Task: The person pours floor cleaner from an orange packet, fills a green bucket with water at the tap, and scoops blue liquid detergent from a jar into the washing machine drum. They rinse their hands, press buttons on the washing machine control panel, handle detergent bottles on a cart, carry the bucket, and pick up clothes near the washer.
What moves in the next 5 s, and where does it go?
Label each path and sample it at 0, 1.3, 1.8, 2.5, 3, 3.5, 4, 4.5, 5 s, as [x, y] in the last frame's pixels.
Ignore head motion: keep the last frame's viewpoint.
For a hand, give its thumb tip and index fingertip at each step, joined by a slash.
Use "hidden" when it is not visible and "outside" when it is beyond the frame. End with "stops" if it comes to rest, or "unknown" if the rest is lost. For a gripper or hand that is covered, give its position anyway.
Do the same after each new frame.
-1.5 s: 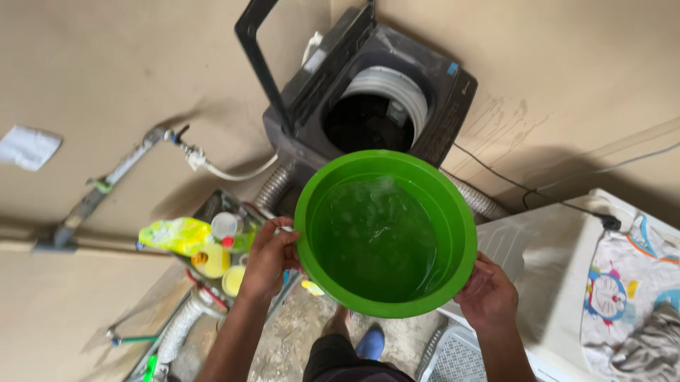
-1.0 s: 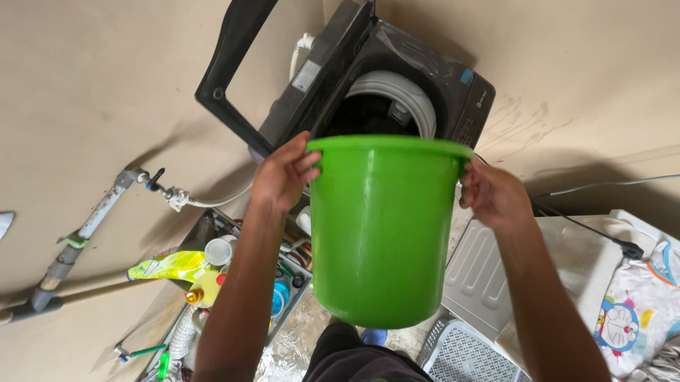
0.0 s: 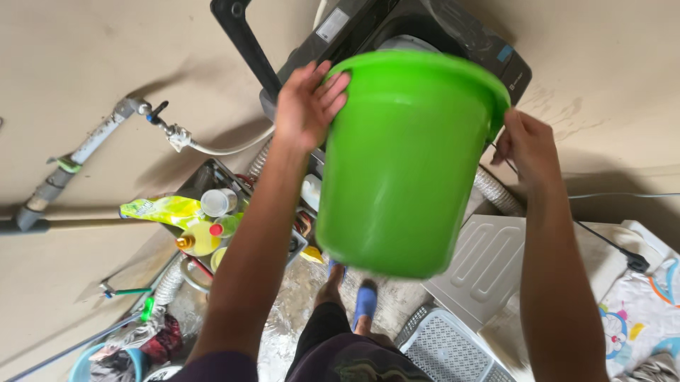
green plastic bucket: [407, 161] [188, 320] [197, 296] [203, 292] stops
white cartoon-print shirt: [641, 318] [641, 318] [641, 318] [641, 318] [641, 318] [641, 318] outside outside [472, 316]
crumpled grey rag: [653, 372] hidden hidden hidden [625, 365] [630, 371] stops
left hand: [308, 65]/[329, 63] [170, 357]/[165, 355] [173, 325]/[167, 333] [235, 355]/[226, 339] [403, 361]/[400, 329] [417, 373]/[410, 337] [448, 365]/[443, 334] outside [451, 281]/[479, 273]

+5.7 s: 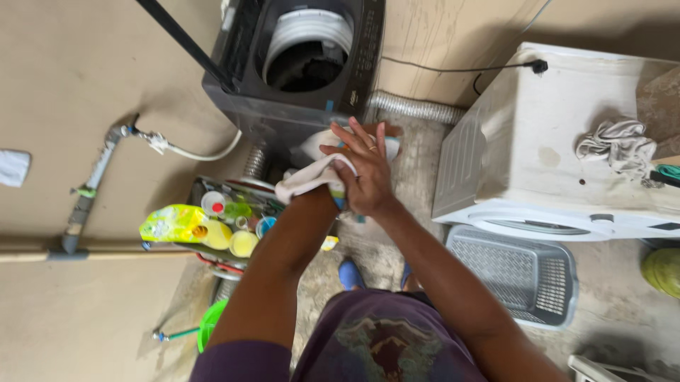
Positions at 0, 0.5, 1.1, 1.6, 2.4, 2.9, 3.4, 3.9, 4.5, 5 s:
white cartoon-print shirt: [331, 168] [327, 194] [458, 220] [461, 185] [605, 99] stops
black power plug with cord: [538, 66] [538, 66] [538, 66] [538, 66] [544, 43] outside outside outside outside hidden
left hand: [362, 132]/[351, 117] [383, 188]/[388, 158] [414, 152]/[410, 147] [482, 151]/[473, 132] [540, 47]/[540, 40] outside outside outside outside outside
right hand: [339, 160]/[326, 150] [396, 135]/[404, 138] [468, 184]/[453, 175] [552, 207]/[550, 186] [599, 56]/[617, 45] outside outside outside outside outside

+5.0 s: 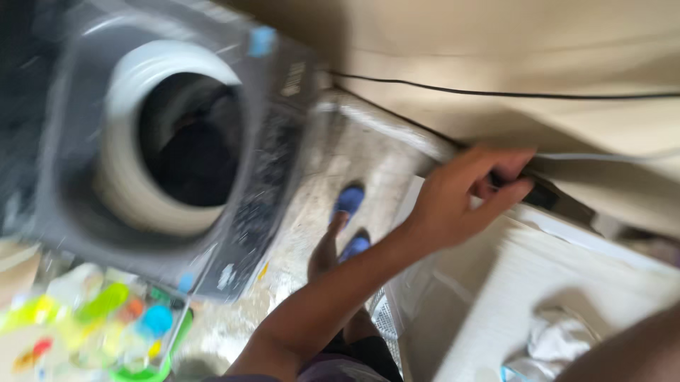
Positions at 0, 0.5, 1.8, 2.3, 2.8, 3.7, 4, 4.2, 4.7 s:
white cartoon-print shirt: [552, 345] [552, 345] outside outside outside [410, 166] [293, 234] [223, 275] [387, 377]
left hand: [512, 199]/[515, 164] [269, 347]/[264, 334] outside outside outside outside/[248, 365] [250, 378]/[245, 357] [245, 374]/[249, 355] outside/[296, 350]
right hand: [595, 201]/[636, 177] [458, 332]/[468, 300] outside outside outside [409, 181]/[441, 150] unknown

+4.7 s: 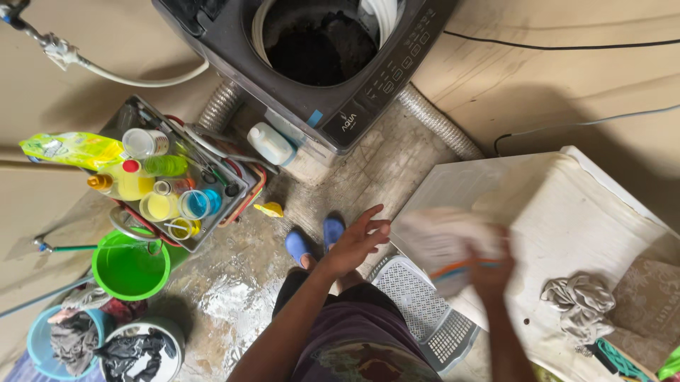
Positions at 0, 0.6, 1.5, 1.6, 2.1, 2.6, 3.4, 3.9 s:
white cartoon-print shirt: [448, 246] [560, 270] [560, 270] [560, 270] [560, 270] [560, 270] hidden hidden
left hand: [377, 228]/[375, 211] [313, 234]/[299, 205] [380, 159]/[338, 138] [380, 158]/[338, 137] [379, 159]/[338, 139] [379, 159]/[338, 138] [280, 298]/[265, 312] [218, 378]/[225, 377]
right hand: [466, 246]/[483, 231] [431, 114]/[443, 80] [414, 106]/[402, 72] [416, 99]/[406, 65] [420, 100]/[409, 63] [415, 110]/[410, 62] [397, 192]/[406, 167] [286, 251]/[285, 236]

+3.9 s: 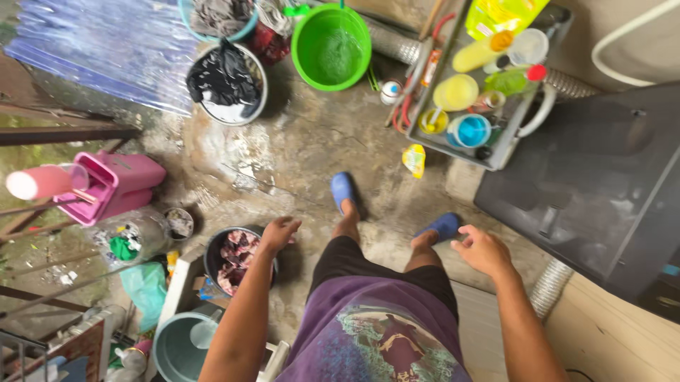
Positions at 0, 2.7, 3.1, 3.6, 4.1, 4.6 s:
green plastic bucket: [331, 47] [337, 65] [333, 63] [313, 122] [383, 242] [581, 272]
left hand: [304, 217]/[296, 214] [304, 44]/[297, 36] [318, 27]/[305, 26] [291, 96]/[286, 93] [374, 192]/[371, 184] [655, 205]/outside

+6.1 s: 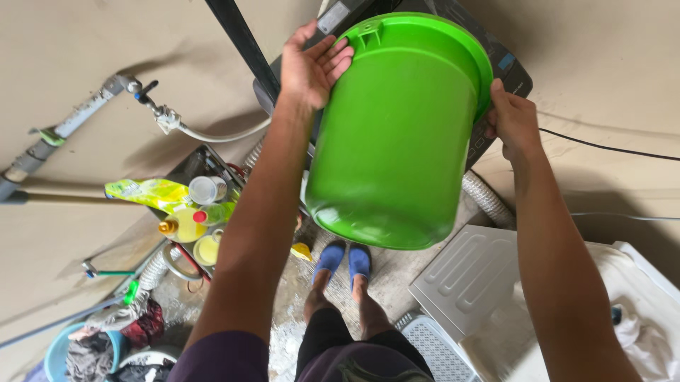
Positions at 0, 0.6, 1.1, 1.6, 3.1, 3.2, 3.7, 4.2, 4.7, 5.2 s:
green plastic bucket: [398, 133] [272, 261] [288, 275] [258, 305] [184, 289] [180, 284] [173, 289] stops
dark folding washing machine lid: [271, 37] [295, 69] [414, 104] [404, 108] hidden hidden hidden hidden hidden hidden
blue tap handle: [90, 273] [90, 273] [90, 273] hidden [107, 264] [103, 265] [108, 257] stops
left hand: [311, 17]/[338, 31] [222, 329]/[198, 319] [216, 325]/[204, 295] [190, 370]/[178, 356] [154, 317]/[144, 312] [151, 313]/[143, 307] [142, 281]/[140, 277] [158, 262]/[170, 259] [161, 260]/[167, 257] [173, 256]/[183, 261]
right hand: [497, 81]/[486, 109] [445, 46]/[440, 31] [466, 154]/[461, 139] [486, 162]/[494, 136] [89, 281]/[96, 269] [85, 283]/[96, 272] [129, 279]/[131, 285] [144, 270]/[145, 272] [147, 266]/[145, 270] [151, 276]/[151, 273]

